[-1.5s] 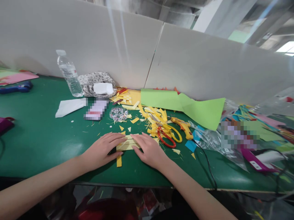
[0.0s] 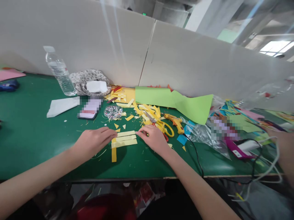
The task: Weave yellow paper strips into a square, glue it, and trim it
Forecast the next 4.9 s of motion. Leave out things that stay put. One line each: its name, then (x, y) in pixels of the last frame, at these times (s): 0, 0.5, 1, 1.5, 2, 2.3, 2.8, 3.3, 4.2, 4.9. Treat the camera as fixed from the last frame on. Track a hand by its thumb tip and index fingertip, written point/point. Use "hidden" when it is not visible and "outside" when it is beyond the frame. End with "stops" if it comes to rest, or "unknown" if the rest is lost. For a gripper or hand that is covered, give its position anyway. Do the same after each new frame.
left hand: (114, 137)/(115, 137) (111, 138)/(118, 136) (114, 144)/(114, 144) (114, 144)/(116, 141) (114, 143)/(115, 144) (114, 144)/(115, 146) (113, 144)/(115, 146) (113, 144)/(115, 146) (113, 144)/(114, 147) (112, 144)/(118, 141)
right hand: (137, 132)/(140, 135) (126, 143)/(134, 140) (126, 141)/(134, 140) (131, 140)/(127, 137) (134, 134)/(136, 135) (132, 135)/(136, 137) (132, 135)/(135, 137) (132, 135)/(134, 138) (133, 136)/(131, 135) (131, 142)/(121, 137)

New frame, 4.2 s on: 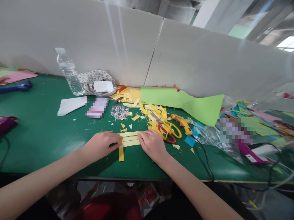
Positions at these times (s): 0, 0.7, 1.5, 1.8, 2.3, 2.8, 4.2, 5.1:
long golden yellow paper strip: hidden hidden hidden hidden hidden hidden (133, 157) (128, 162)
left hand: (120, 143)/(121, 146) (119, 144)/(125, 141) (120, 143)/(122, 135) (120, 143)/(122, 135) (120, 144)/(128, 127) (118, 143)/(126, 132) (119, 143)/(121, 139) (119, 142)/(121, 124)
right hand: (139, 136)/(137, 135) (138, 142)/(128, 137) (138, 135)/(143, 137) (139, 134)/(139, 131) (128, 148)/(130, 125) (120, 166)/(120, 135) (129, 145)/(130, 142) (128, 149)/(122, 146)

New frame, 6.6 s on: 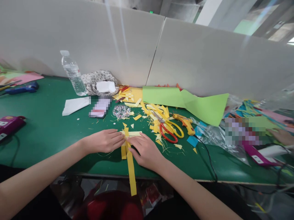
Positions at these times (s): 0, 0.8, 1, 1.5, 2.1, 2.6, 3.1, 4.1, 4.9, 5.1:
pale yellow paper strips joined to a short yellow strip: (130, 136) (130, 136) (130, 137) (130, 137) (131, 138) (133, 140) (133, 140) (133, 140) (128, 140) (127, 141)
long golden yellow paper strip: (130, 162) (130, 161) (130, 161) (129, 161) (129, 156) (149, 117) (153, 117) (156, 122) (135, 140) (133, 141)
left hand: (120, 142)/(124, 142) (117, 141)/(126, 140) (120, 140)/(127, 138) (125, 141)/(122, 132) (124, 140)/(123, 139) (130, 140)/(125, 138) (126, 136)/(124, 136) (126, 138)/(124, 135) (124, 136)/(123, 139) (125, 136)/(125, 139)
right hand: (131, 148)/(126, 142) (128, 154)/(125, 144) (126, 165)/(123, 146) (127, 156)/(126, 142) (130, 150)/(129, 150) (161, 117)/(157, 116) (164, 114)/(162, 112) (167, 112)/(165, 115) (138, 136)/(141, 134) (134, 137)/(135, 137)

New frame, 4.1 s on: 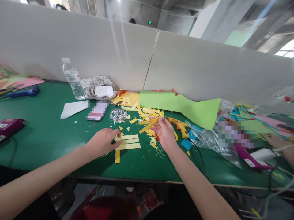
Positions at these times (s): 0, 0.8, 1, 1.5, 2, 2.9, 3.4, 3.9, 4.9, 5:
pale yellow paper strips joined to a short yellow strip: (127, 142) (123, 143) (121, 143) (120, 142) (120, 143) (123, 142) (123, 142) (121, 142) (127, 138) (128, 138)
long golden yellow paper strip: (149, 125) (129, 142) (127, 143) (125, 143) (122, 142) (123, 141) (123, 141) (123, 141) (128, 143) (129, 143)
left hand: (121, 140)/(119, 137) (119, 138)/(118, 141) (119, 138)/(120, 141) (118, 138)/(118, 142) (119, 138)/(118, 141) (118, 133)/(117, 136) (93, 108)/(102, 107) (120, 125)/(111, 126) (129, 138)/(123, 132) (130, 138)/(125, 133)
right hand: (159, 115)/(158, 118) (131, 138)/(135, 136) (129, 139)/(130, 139) (126, 145)/(124, 140) (122, 152)/(119, 142) (127, 148)/(123, 146) (127, 148)/(123, 145) (128, 148)/(123, 143) (132, 136)/(129, 134) (133, 135)/(131, 134)

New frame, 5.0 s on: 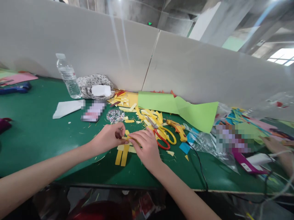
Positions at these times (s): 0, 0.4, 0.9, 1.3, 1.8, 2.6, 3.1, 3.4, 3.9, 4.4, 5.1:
pale yellow paper strips joined to a short yellow strip: (126, 141) (128, 140) (131, 138) (127, 138) (129, 134) (125, 146) (123, 148) (121, 148) (122, 148) (124, 148) (123, 146)
long golden yellow paper strip: (126, 147) (130, 145) (128, 143) (125, 141) (126, 142) (120, 143) (120, 144) (119, 145) (117, 166) stops
left hand: (128, 141)/(122, 136) (132, 139)/(124, 134) (130, 136)/(128, 130) (126, 135)/(126, 130) (128, 133)/(127, 130) (111, 143)/(120, 146) (114, 149)/(115, 150) (114, 151)/(115, 153) (117, 155)/(116, 152) (117, 156)/(120, 153) (117, 156)/(119, 149)
right hand: (131, 138)/(128, 137) (133, 136)/(131, 135) (137, 137)/(144, 128) (130, 149)/(135, 148) (137, 139)/(139, 140) (146, 129)/(142, 132) (129, 141)/(127, 136) (125, 144)/(123, 131) (127, 148)/(129, 146) (132, 143)/(133, 145) (129, 149)/(134, 150)

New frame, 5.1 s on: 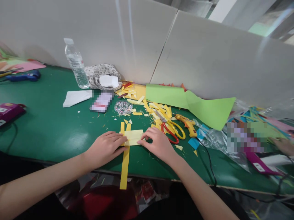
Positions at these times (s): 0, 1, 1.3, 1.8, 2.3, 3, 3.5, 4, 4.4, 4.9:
pale yellow paper strips joined to a short yellow strip: (132, 137) (131, 138) (130, 137) (130, 137) (130, 138) (129, 138) (129, 138) (126, 138) stops
left hand: (126, 147)/(128, 141) (125, 146)/(125, 139) (124, 146)/(126, 133) (121, 142)/(124, 140) (122, 143)/(123, 138) (121, 143)/(123, 140) (122, 142)/(118, 137) (122, 142)/(121, 135) (122, 143)/(121, 136) (122, 143)/(118, 142)
right hand: (138, 141)/(143, 142) (136, 141)/(133, 143) (125, 159)/(120, 146) (130, 147)/(126, 141) (140, 136)/(138, 129) (136, 141)/(134, 134) (126, 150)/(121, 131) (127, 145)/(125, 125) (125, 146)/(129, 122) (122, 149)/(126, 124)

